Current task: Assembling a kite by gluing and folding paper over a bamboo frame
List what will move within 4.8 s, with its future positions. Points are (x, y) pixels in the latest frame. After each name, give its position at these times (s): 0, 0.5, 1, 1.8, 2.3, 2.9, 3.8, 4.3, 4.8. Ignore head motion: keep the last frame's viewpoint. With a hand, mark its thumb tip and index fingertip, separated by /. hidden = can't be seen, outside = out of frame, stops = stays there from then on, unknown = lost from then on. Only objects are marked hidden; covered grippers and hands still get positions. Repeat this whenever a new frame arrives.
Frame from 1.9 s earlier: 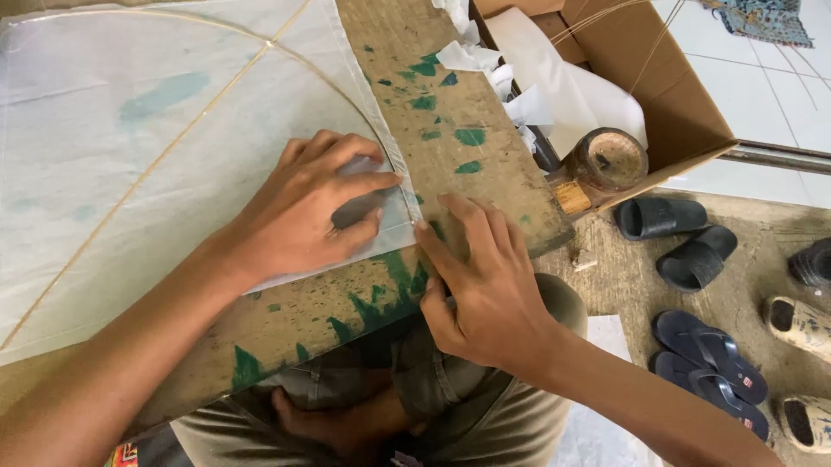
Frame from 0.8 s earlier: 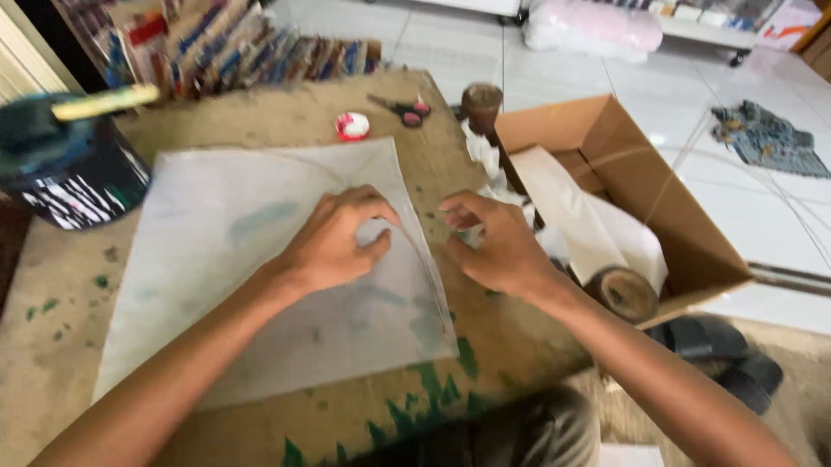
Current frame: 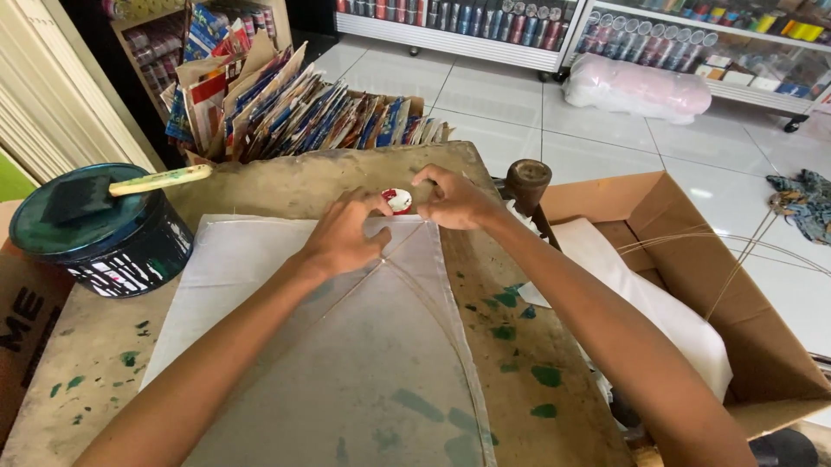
white paper kite with bamboo frame: (318, 348) (327, 344) (334, 340) (334, 350) (371, 369) (369, 373) (364, 380) (331, 403) (304, 410)
left hand: (390, 233)/(391, 218) (408, 232)/(387, 201) (383, 209)/(375, 199) (318, 217)/(319, 208) (345, 212)/(352, 203) (338, 231)/(342, 227) (306, 241)/(317, 227) (247, 276)/(258, 254) (294, 307)/(297, 290)
right hand: (422, 214)/(414, 187) (420, 214)/(414, 174) (420, 199)/(412, 157) (422, 183)/(396, 136) (463, 190)/(432, 141) (446, 221)/(415, 178) (423, 217)/(404, 173) (360, 227)/(347, 178) (340, 237)/(338, 179)

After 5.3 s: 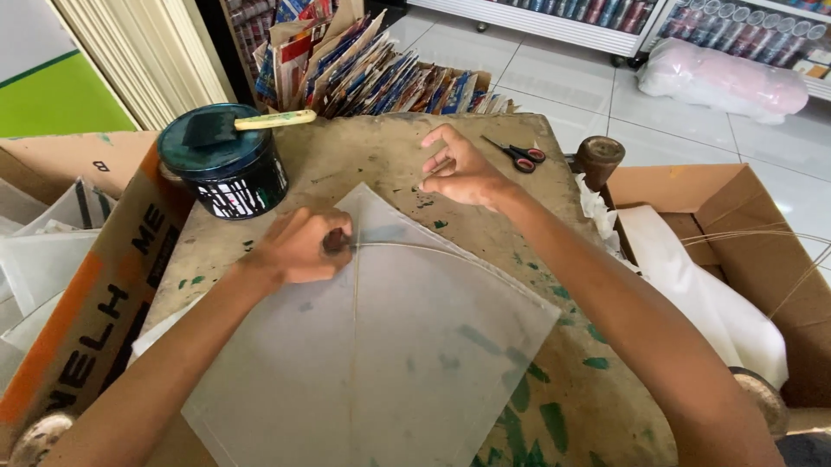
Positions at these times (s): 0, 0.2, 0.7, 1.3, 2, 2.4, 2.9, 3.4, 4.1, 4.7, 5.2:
white paper kite with bamboo frame: (357, 344) (354, 350) (355, 357) (332, 358) (346, 339) stops
left hand: (348, 251)/(344, 244) (346, 252)/(339, 243) (348, 250)/(342, 253) (348, 239)/(337, 233) (411, 224)/(414, 220) (411, 229)/(414, 221) (421, 227)/(429, 218) (424, 228)/(431, 217) (431, 227)/(435, 223) stops
right hand: (424, 189)/(423, 142) (401, 219)/(384, 175) (400, 245)/(372, 204) (450, 204)/(438, 170) (470, 218)/(451, 193) (461, 218)/(446, 193) (461, 224)/(444, 197) (456, 234)/(439, 196) (465, 228)/(446, 193) (467, 224)/(456, 198) (466, 225)/(456, 205)

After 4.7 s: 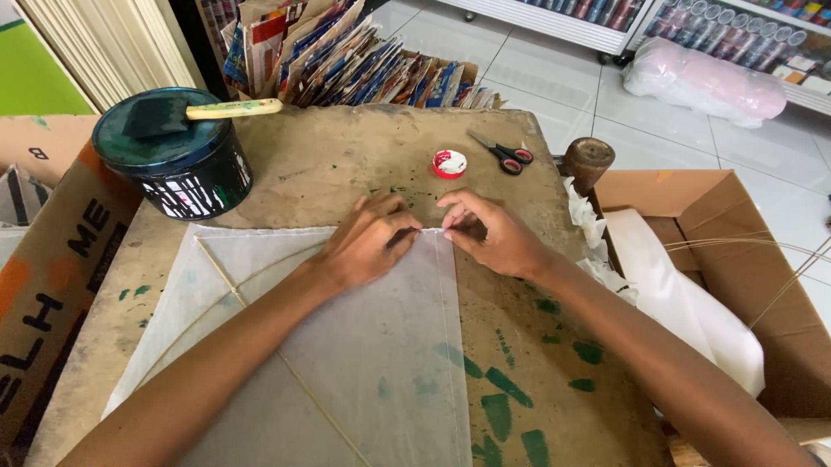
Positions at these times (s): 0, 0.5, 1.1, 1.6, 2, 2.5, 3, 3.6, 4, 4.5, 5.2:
left hand: (413, 236)/(412, 236) (413, 236)/(411, 235) (412, 236)/(412, 238) (412, 237)/(411, 238) (412, 238)/(412, 238) (417, 244)/(417, 242) (418, 246)/(424, 244) (415, 248)/(424, 241) (403, 242)/(410, 230) (382, 240)/(397, 225) (372, 236)/(376, 227)
right hand: (447, 233)/(435, 205) (446, 235)/(435, 212) (449, 235)/(428, 211) (452, 237)/(432, 210) (453, 237)/(435, 212) (454, 237)/(436, 214) (455, 235)/(435, 213) (472, 247)/(435, 213) (455, 243)/(431, 200) (416, 243)/(397, 198) (395, 241)/(377, 197)

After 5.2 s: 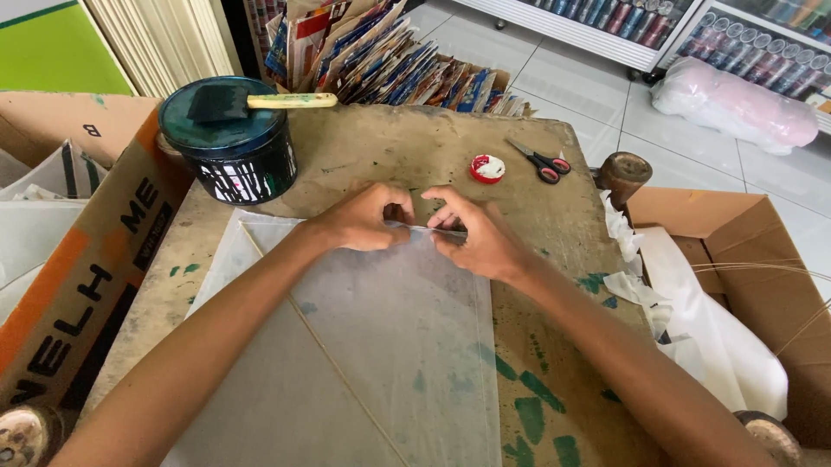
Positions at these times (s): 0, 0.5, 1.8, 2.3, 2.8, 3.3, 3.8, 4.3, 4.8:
left hand: (413, 233)/(416, 225) (395, 215)/(403, 224) (404, 231)/(417, 227) (407, 235)/(422, 227) (425, 238)/(441, 232) (439, 241)/(439, 240) (440, 238)/(436, 243) (434, 241)/(433, 244) (402, 234)/(416, 231)
right hand: (434, 239)/(420, 195) (421, 233)/(409, 193) (442, 237)/(432, 199) (464, 250)/(448, 206) (467, 251)/(454, 208) (467, 251)/(450, 211) (465, 253)/(448, 214) (467, 252)/(449, 217) (446, 251)/(435, 204)

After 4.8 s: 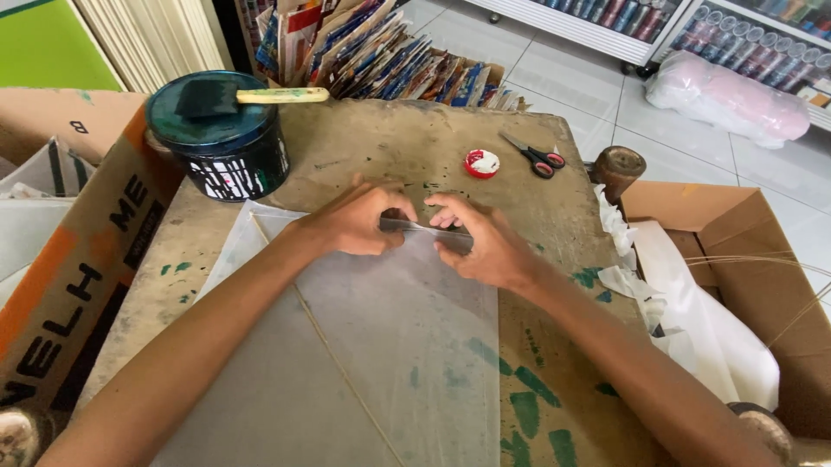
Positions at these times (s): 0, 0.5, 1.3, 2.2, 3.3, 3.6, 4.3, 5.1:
white paper kite with bamboo frame: (341, 354) (341, 355) (339, 362) (336, 363) (364, 369) stops
left hand: (397, 231)/(410, 228) (399, 232)/(404, 226) (366, 238)/(378, 224) (357, 236)/(366, 222) (401, 247)/(387, 246) (367, 255)/(374, 229) (362, 258)/(367, 232) (333, 273)/(331, 229)
right hand: (441, 247)/(429, 200) (422, 239)/(406, 198) (402, 234)/(388, 193) (402, 231)/(385, 193) (441, 241)/(430, 203) (429, 245)/(412, 199) (417, 245)/(399, 206) (391, 253)/(364, 210)

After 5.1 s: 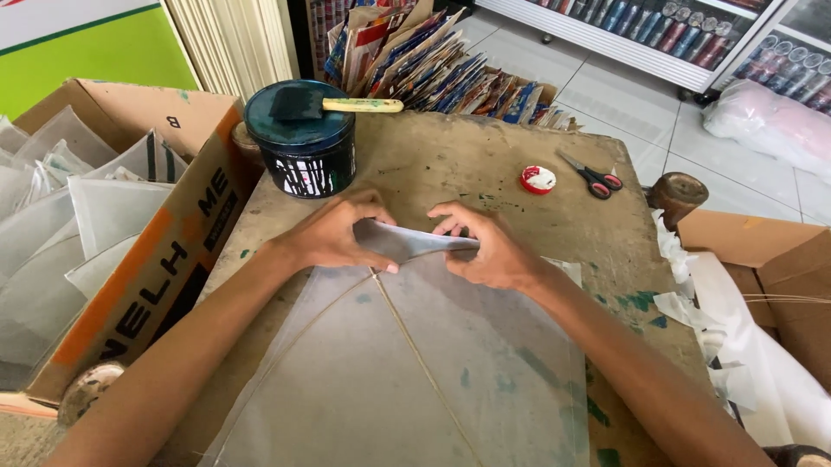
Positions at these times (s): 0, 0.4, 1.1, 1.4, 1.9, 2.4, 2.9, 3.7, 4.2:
left hand: (395, 272)/(394, 230) (377, 277)/(376, 231) (356, 232)/(364, 221) (355, 232)/(361, 221) (361, 231)/(369, 219) (359, 238)/(368, 225) (350, 235)/(363, 225) (343, 226)/(354, 217) (341, 228)/(353, 216)
right hand: (449, 258)/(427, 216) (448, 258)/(428, 219) (448, 258)/(430, 217) (448, 259)/(430, 217) (448, 258)/(429, 215) (448, 257)/(431, 213) (449, 257)/(432, 215) (448, 257)/(433, 216) (461, 256)/(447, 214)

